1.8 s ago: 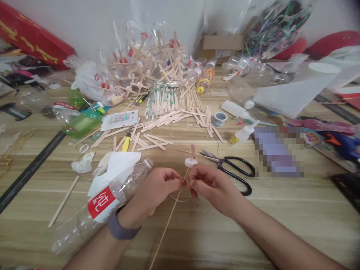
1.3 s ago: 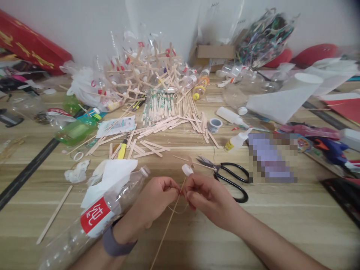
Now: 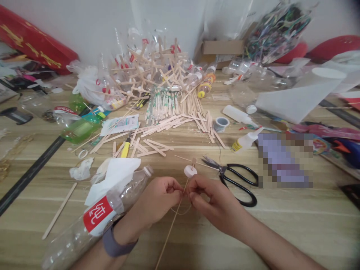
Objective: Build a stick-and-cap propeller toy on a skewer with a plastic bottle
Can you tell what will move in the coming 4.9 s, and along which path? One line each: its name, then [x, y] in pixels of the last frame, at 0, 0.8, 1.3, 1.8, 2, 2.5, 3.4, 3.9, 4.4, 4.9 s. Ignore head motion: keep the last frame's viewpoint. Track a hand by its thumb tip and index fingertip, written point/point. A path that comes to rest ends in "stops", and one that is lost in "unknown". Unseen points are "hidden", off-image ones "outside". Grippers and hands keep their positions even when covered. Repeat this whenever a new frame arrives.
wooden skewer with white cap and stick propeller: [178, 207] [176, 209] [176, 209] [170, 206] [169, 205] [175, 206] [179, 208] [183, 205] [182, 208] [180, 205]
thin tan string: [183, 208] [182, 207] [182, 206] [183, 197] [182, 193] [183, 200] [185, 205] [189, 205] [188, 207] [188, 196]
left hand: [180, 194]/[183, 197] [178, 193]/[182, 195] [179, 191]/[181, 193] [179, 182]/[175, 187] [177, 178]/[173, 185] [184, 182]/[179, 188] [182, 189]/[186, 189] [179, 190]/[184, 195] [179, 193]/[184, 195] [181, 197]/[183, 205]
right hand: [192, 197]/[193, 201] [193, 200]/[194, 205] [194, 198]/[193, 205] [194, 176]/[196, 183] [190, 179]/[191, 185] [186, 184]/[185, 184] [194, 182]/[191, 188] [197, 181]/[197, 192] [198, 188]/[196, 199] [194, 189]/[196, 200]

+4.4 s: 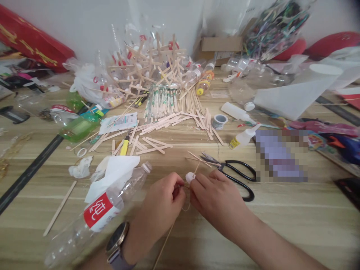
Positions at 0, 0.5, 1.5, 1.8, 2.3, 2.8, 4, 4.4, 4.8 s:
wooden skewer with white cap and stick propeller: [181, 204] [180, 201] [178, 201] [178, 200] [179, 201] [178, 200] [175, 199] [174, 201] [176, 204]
thin tan string: [187, 202] [187, 192] [183, 190] [183, 192] [185, 190] hidden hidden [183, 192] [184, 200]
left hand: [178, 189]/[183, 191] [180, 193]/[182, 200] [174, 191]/[180, 190] [171, 190]/[177, 198] [177, 195]/[182, 200] [175, 190]/[181, 197] [178, 186]/[181, 191] [172, 187]/[179, 192] [177, 189]/[182, 191]
right hand: [197, 184]/[195, 195] [192, 186]/[194, 196] [189, 190]/[193, 198] [193, 191]/[193, 198] [190, 190]/[194, 199] [190, 188]/[190, 195] [187, 186]/[186, 193] [190, 187]/[185, 191] [191, 188]/[188, 192]

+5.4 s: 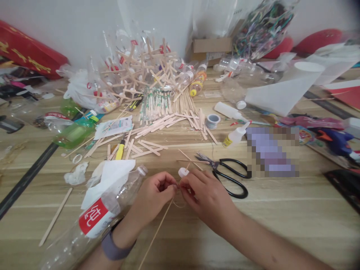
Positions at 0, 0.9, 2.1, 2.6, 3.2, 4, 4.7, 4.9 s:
thin tan string: [179, 201] [178, 190] [182, 204] [179, 201] [178, 207] [178, 186] [173, 194] [172, 194]
left hand: [175, 187]/[175, 189] [174, 182]/[174, 185] [173, 188]/[177, 197] [176, 183]/[183, 189] [175, 186]/[179, 195] [179, 184]/[176, 194] [178, 190]/[174, 194] [179, 187]/[171, 194]
right hand: [183, 183]/[182, 191] [191, 181]/[187, 187] [185, 185]/[183, 193] [185, 175]/[184, 182] [182, 183]/[183, 192] [185, 177]/[184, 184] [182, 178]/[182, 189] [183, 177]/[182, 188]

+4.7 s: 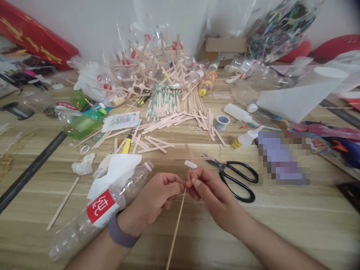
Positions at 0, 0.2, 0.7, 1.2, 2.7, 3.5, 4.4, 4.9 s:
thin tan string: [181, 192] [180, 192] [179, 197] [180, 197] [183, 197] [183, 200] [180, 192] [181, 193]
right hand: [192, 177]/[190, 188] [193, 176]/[191, 186] [190, 179]/[190, 191] [192, 179]/[192, 190] [192, 179]/[193, 190] [193, 183]/[193, 193] [188, 189]/[182, 191] [187, 183]/[187, 185]

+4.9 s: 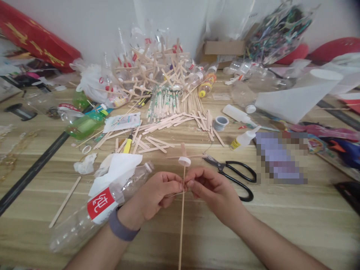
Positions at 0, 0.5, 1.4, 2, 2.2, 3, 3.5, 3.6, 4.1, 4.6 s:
wooden skewer with white cap and stick propeller: [183, 202] [186, 203] [193, 202] [195, 205] [195, 206] [194, 206] stops
thin tan string: [181, 191] [180, 193] [187, 185] [189, 181] [189, 181] [190, 182] [189, 184] [189, 184] [190, 188] [191, 189]
left hand: [187, 187]/[182, 191] [186, 190]/[180, 191] [185, 184]/[183, 186] [182, 180]/[186, 181] [181, 178]/[185, 179] [182, 178]/[188, 181] [183, 180]/[188, 184] [184, 180]/[187, 185] [182, 182]/[185, 187] [183, 180]/[183, 185]
right hand: [186, 181]/[187, 183] [187, 182]/[188, 184] [194, 176]/[188, 178] [196, 178]/[192, 183] [196, 180]/[191, 185] [197, 178]/[194, 185] [195, 179]/[195, 187] [195, 179]/[196, 188] [195, 178]/[198, 184] [193, 179]/[197, 181]

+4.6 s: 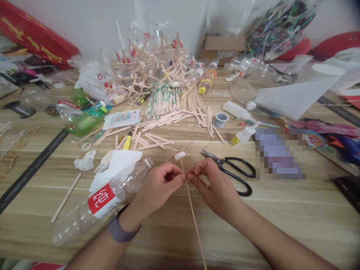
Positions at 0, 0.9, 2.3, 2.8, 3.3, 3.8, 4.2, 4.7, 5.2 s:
right hand: [192, 174]/[196, 177] [191, 174]/[197, 177] [188, 175]/[195, 177] [189, 176]/[192, 179] [189, 176]/[191, 178] [190, 176]/[195, 178] [188, 176]/[195, 176] [189, 175]/[194, 176] [187, 175]/[184, 173]

